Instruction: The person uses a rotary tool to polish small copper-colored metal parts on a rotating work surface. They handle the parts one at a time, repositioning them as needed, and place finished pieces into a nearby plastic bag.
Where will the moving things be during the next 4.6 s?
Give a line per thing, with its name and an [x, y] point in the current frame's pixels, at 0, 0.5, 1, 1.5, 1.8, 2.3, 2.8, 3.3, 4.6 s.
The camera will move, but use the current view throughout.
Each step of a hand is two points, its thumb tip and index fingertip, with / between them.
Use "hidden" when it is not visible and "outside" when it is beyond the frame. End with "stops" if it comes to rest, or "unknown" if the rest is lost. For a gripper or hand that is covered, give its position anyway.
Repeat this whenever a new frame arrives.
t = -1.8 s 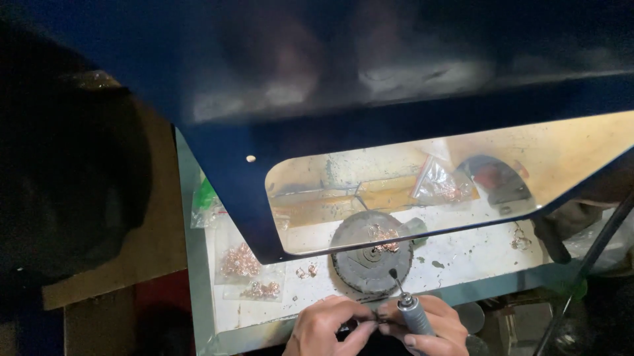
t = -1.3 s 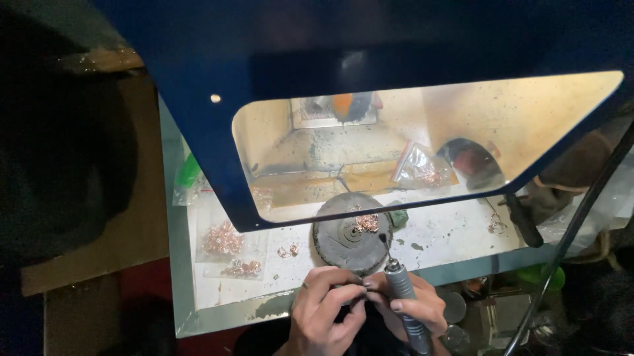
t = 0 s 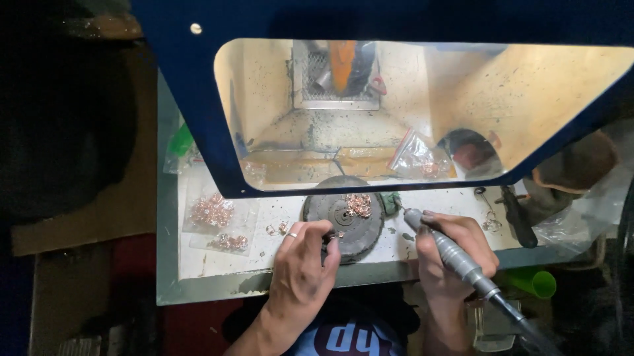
gray rotary tool handpiece: [452, 254] [404, 297] [398, 294] [400, 283] [401, 281] [404, 283] [392, 297] [405, 298] [400, 294]
small copper-colored metal part: [339, 234] [335, 235] [331, 232] [332, 233] [329, 234] [330, 236] [325, 237] [324, 237] [331, 236]
left hand: [334, 243]/[332, 233] [336, 240]/[332, 230] [334, 235]/[318, 209] [335, 233]/[331, 213] [334, 235]/[310, 210] [331, 240]/[327, 230] [332, 237]/[300, 228] [331, 237]/[297, 227] [329, 238]/[323, 234]
right hand: [418, 237]/[429, 223] [378, 274]/[378, 265] [372, 270]/[372, 260] [368, 258]/[369, 253] [368, 257]/[367, 253] [369, 263]/[372, 255] [362, 277]/[369, 263] [378, 276]/[379, 266] [372, 272]/[373, 262]

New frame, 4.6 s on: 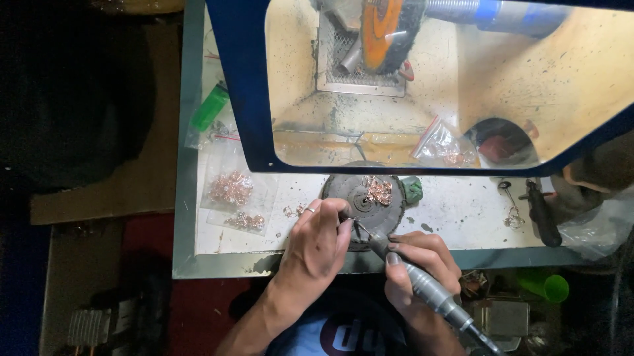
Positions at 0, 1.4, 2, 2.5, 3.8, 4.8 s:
gray rotary tool handpiece: [421, 282] [409, 276] [410, 283] [412, 292] [435, 290] [422, 265]
small copper-colored metal part: [352, 220] [367, 243] [366, 254] [368, 270] [354, 223] [350, 223]
left hand: [349, 222]/[344, 217] [360, 244]/[347, 252] [360, 264]/[352, 240] [363, 269]/[358, 263] [348, 234]/[342, 226] [344, 223]/[343, 225]
right hand: [393, 258]/[393, 249] [380, 265]/[399, 261] [372, 273]/[399, 264] [373, 279]/[402, 281] [412, 293]/[408, 257] [387, 249]/[383, 235]

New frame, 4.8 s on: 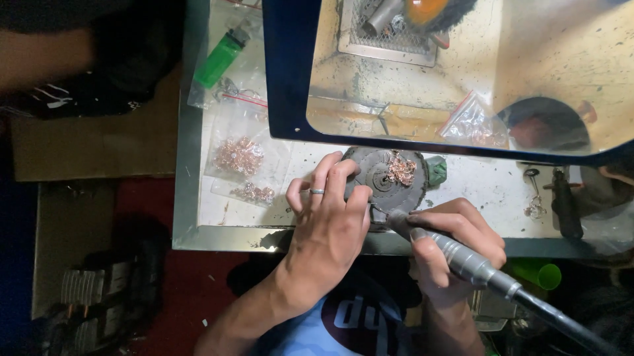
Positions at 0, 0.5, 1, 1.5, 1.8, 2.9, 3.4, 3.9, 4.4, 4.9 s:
gray rotary tool handpiece: [456, 254] [453, 256] [484, 282] [438, 269] [437, 266] [442, 271] [443, 277] [447, 274] [446, 271] [528, 262]
left hand: [364, 202]/[363, 204] [358, 203]/[366, 198] [359, 210]/[362, 203] [360, 207]/[359, 203] [357, 206]/[357, 202] [361, 208]/[360, 202] [363, 210]/[357, 205] [359, 207]/[357, 201] [359, 206]/[357, 202] [313, 203]/[317, 191]
right hand: [419, 234]/[411, 217] [418, 232]/[411, 221] [454, 257]/[448, 237] [411, 254]/[408, 229] [409, 239]/[407, 225] [414, 248]/[410, 234] [418, 260]/[413, 237] [421, 252]/[415, 233] [421, 251]/[418, 233] [531, 254]/[524, 246]

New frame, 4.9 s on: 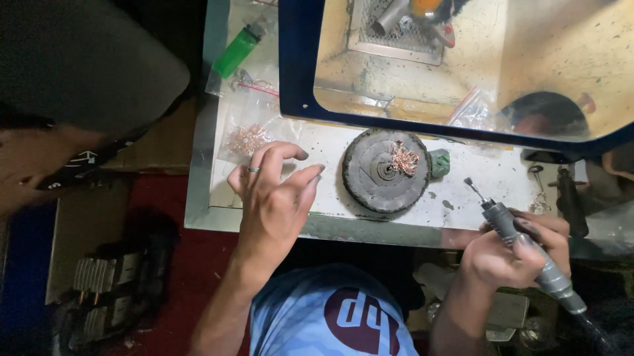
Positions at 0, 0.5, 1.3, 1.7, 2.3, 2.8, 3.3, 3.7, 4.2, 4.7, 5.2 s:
gray rotary tool handpiece: [527, 251] [527, 246] [521, 246] [467, 229] [458, 238] [459, 234] [458, 235] [520, 242] [513, 221] [463, 248] [459, 243]
small copper-colored metal part: hidden hidden [401, 169] [404, 191] [410, 207] [407, 210] [407, 220] [394, 186] stops
left hand: [317, 186]/[321, 174] [378, 184]/[385, 161] [390, 177]/[400, 175] [397, 202]/[394, 179] [398, 217]/[402, 203] [396, 210]/[397, 212] [395, 219]/[394, 213] [376, 184]/[385, 187] [373, 182]/[385, 189] stops
right hand: [530, 243]/[523, 236] [527, 237]/[516, 228] [516, 236]/[514, 225] [440, 240]/[480, 204] [413, 220]/[448, 222] [415, 225]/[452, 217] [414, 237]/[451, 221] [495, 219]/[500, 205] [484, 197]/[488, 183] [435, 227]/[431, 214] [431, 230]/[426, 211]

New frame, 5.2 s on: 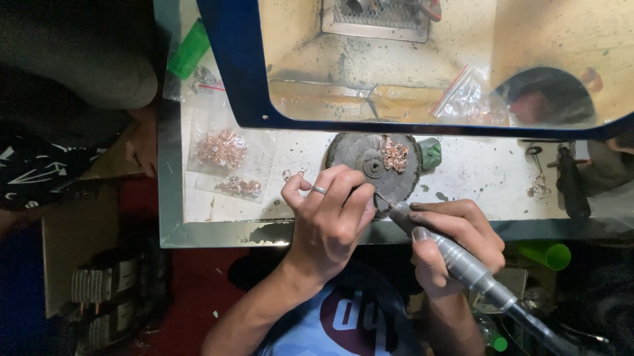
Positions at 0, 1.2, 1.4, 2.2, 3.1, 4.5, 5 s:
gray rotary tool handpiece: [451, 253] [453, 258] [453, 259] [468, 261] [442, 251] [423, 261] [423, 255]
small copper-colored metal part: [375, 192] [377, 196] [377, 195] [377, 194] [377, 203] [381, 244] [381, 242]
left hand: [354, 187]/[368, 195] [357, 188]/[369, 199] [357, 188]/[369, 201] [352, 188]/[368, 198] [357, 204]/[367, 215] [363, 239]/[373, 236] [374, 244]/[375, 238]
right hand: [419, 242]/[415, 216] [420, 239]/[417, 218] [421, 239]/[416, 219] [434, 240]/[431, 221] [413, 250]/[455, 218] [389, 248]/[403, 228] [388, 247]/[405, 228]

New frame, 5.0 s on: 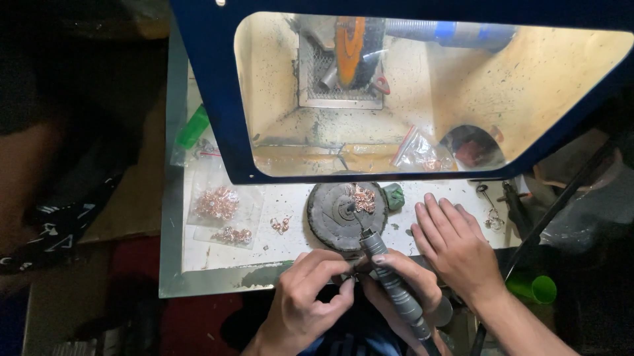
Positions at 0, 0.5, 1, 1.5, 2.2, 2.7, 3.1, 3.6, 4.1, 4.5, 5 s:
gray rotary tool handpiece: [392, 284] [413, 279] [443, 265] [440, 265] [435, 263] [448, 297] [404, 297] [406, 289] [404, 283] [414, 285] [404, 284]
small copper-colored metal part: [355, 274] [357, 261] [348, 231] [348, 234] [348, 235] [345, 234] [341, 234] stops
left hand: [348, 276]/[347, 269] [350, 264]/[347, 259] [332, 232]/[338, 230] [334, 232]/[339, 232] [333, 233]/[337, 234] [333, 236]/[334, 233] [329, 232]/[335, 232] [333, 234]/[331, 236] [331, 234]/[330, 237] stops
right hand: [363, 280]/[375, 260] [416, 242]/[417, 211] [424, 254]/[424, 210] [415, 252]/[422, 209] [418, 246]/[420, 208] [428, 244]/[413, 219] [378, 283]/[377, 265] [375, 274]/[372, 256] [372, 268]/[371, 253] [384, 272]/[382, 255] [372, 270]/[371, 253]

